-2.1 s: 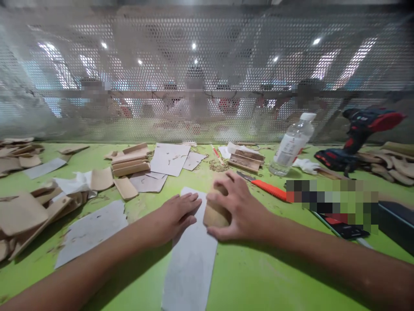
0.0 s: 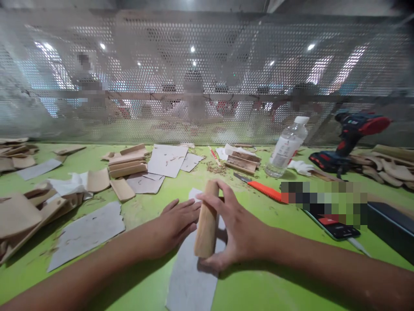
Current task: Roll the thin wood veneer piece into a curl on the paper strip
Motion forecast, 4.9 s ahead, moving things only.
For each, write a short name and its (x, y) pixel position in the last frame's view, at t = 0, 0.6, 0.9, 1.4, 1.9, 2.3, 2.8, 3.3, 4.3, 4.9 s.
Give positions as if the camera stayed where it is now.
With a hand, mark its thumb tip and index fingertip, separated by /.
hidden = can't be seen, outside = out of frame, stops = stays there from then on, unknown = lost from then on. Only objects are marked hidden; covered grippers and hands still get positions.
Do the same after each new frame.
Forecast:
curved bamboo veneer piece: (207, 221) (209, 210) (213, 201) (209, 214) (211, 208) (207, 215) (207, 215) (206, 214) (217, 204) (210, 204)
long gray sandpaper strip: (195, 259) (196, 255) (196, 256) (200, 259) (199, 258) (201, 256) stops
right hand: (208, 254)/(200, 189) (209, 242)/(203, 185) (210, 239)/(204, 184) (208, 249)/(200, 191) (207, 251)/(201, 190) (209, 253)/(206, 190) (208, 252)/(207, 190) (208, 252)/(206, 189) (208, 236)/(216, 190) (209, 240)/(197, 195)

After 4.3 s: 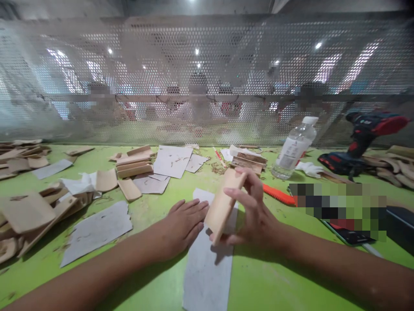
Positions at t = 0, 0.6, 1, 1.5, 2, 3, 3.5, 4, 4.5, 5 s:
curved bamboo veneer piece: (223, 205) (216, 205) (216, 203) (218, 200) (222, 197) (227, 195) (219, 208) (223, 196) stops
long gray sandpaper strip: (210, 255) (208, 256) (207, 257) (208, 257) (209, 254) (207, 254) (206, 256) (212, 251) (212, 252) (183, 240)
left hand: (206, 227)/(217, 215) (206, 227)/(218, 216) (205, 227)/(220, 215) (205, 228)/(214, 227) (205, 228)/(215, 221) (204, 228)/(217, 215) (204, 228)/(215, 216) (208, 262)/(214, 210) (206, 223)/(211, 219) (179, 202)/(198, 207)
right hand: (214, 237)/(223, 191) (215, 241)/(203, 196) (212, 239)/(204, 192) (211, 234)/(207, 190) (215, 224)/(213, 188) (217, 221)/(216, 187) (214, 232)/(211, 192) (215, 214)/(217, 184) (216, 209)/(218, 182) (217, 207)/(219, 181)

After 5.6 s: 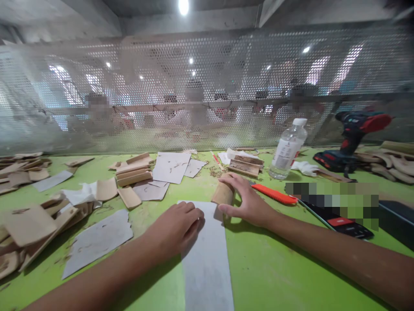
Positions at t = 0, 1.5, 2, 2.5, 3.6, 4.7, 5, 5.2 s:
curved bamboo veneer piece: (223, 195) (218, 241) (217, 241) (216, 239) (217, 255) (217, 238) (217, 258) (216, 242)
long gray sandpaper strip: (206, 256) (195, 266) (195, 265) (196, 264) (193, 263) (198, 263) (195, 266) (198, 264)
left hand: (200, 220)/(202, 225) (197, 241)/(197, 204) (195, 257)/(194, 204) (193, 272)/(191, 204) (193, 276)/(193, 206) (189, 272)/(189, 206) (189, 279)/(193, 205) (192, 278)/(195, 204)
right hand: (217, 209)/(219, 181) (235, 298)/(201, 222) (233, 293)/(200, 219) (240, 300)/(203, 220) outside/(197, 247) (222, 283)/(203, 227) (228, 310)/(200, 242) (223, 302)/(200, 238)

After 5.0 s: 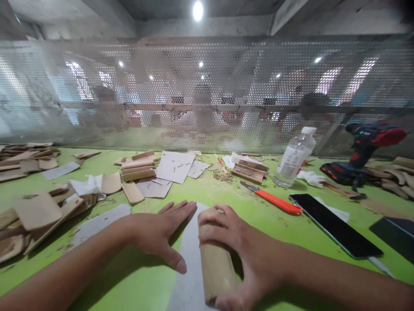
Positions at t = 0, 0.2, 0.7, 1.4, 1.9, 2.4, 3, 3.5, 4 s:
curved bamboo veneer piece: (216, 259) (215, 243) (215, 274) (214, 237) (212, 261) (217, 229) (212, 251) (211, 255) (212, 234)
long gray sandpaper strip: (192, 265) (196, 264) (196, 267) (207, 273) (199, 270) (211, 270) (203, 272) (197, 270) (209, 270)
left hand: (186, 278)/(194, 204) (189, 278)/(196, 204) (193, 288)/(197, 207) (195, 283)/(198, 207) (194, 289)/(199, 208) stops
right hand: outside/(199, 242) (219, 305)/(199, 238) outside/(197, 251) (209, 294)/(199, 231) (213, 303)/(197, 237) (210, 276)/(201, 222) (213, 303)/(197, 237) outside/(195, 239) (209, 278)/(199, 222)

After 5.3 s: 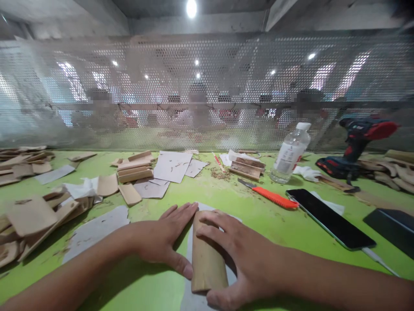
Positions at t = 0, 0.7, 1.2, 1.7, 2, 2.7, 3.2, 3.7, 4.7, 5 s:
curved bamboo veneer piece: (208, 255) (211, 235) (228, 205) (213, 235) (214, 228) (222, 248) (222, 257) (227, 243) (232, 264) (227, 262)
long gray sandpaper strip: (199, 271) (207, 270) (212, 262) (209, 269) (210, 265) (204, 265) (203, 266) (207, 264) stops
left hand: (195, 281)/(195, 206) (196, 284)/(195, 206) (195, 287)/(195, 207) (195, 285)/(195, 205) (194, 285)/(195, 205) (197, 287)/(197, 207) stops
right hand: outside/(194, 236) (209, 282)/(201, 221) (249, 187)/(207, 193) (219, 293)/(201, 220) (218, 285)/(203, 218) (221, 291)/(203, 236) outside/(202, 253) outside/(221, 243) (214, 281)/(224, 268) (213, 296)/(228, 284)

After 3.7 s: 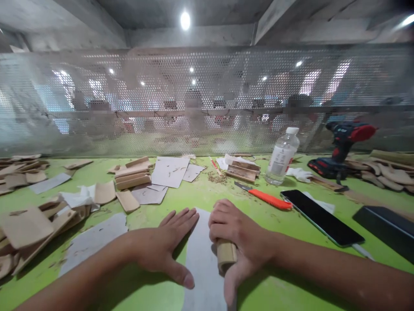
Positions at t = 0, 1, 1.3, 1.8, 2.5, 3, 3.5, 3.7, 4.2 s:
curved bamboo veneer piece: (225, 245) (231, 266) (226, 265) (232, 241) (234, 235) (229, 237) (229, 226) stops
right hand: outside/(220, 246) (214, 284)/(223, 271) (213, 299)/(228, 286) (210, 268)/(232, 271) (210, 290)/(228, 266) (209, 274)/(220, 254) (208, 250)/(218, 235) (209, 251)/(216, 233) (210, 256)/(215, 234)

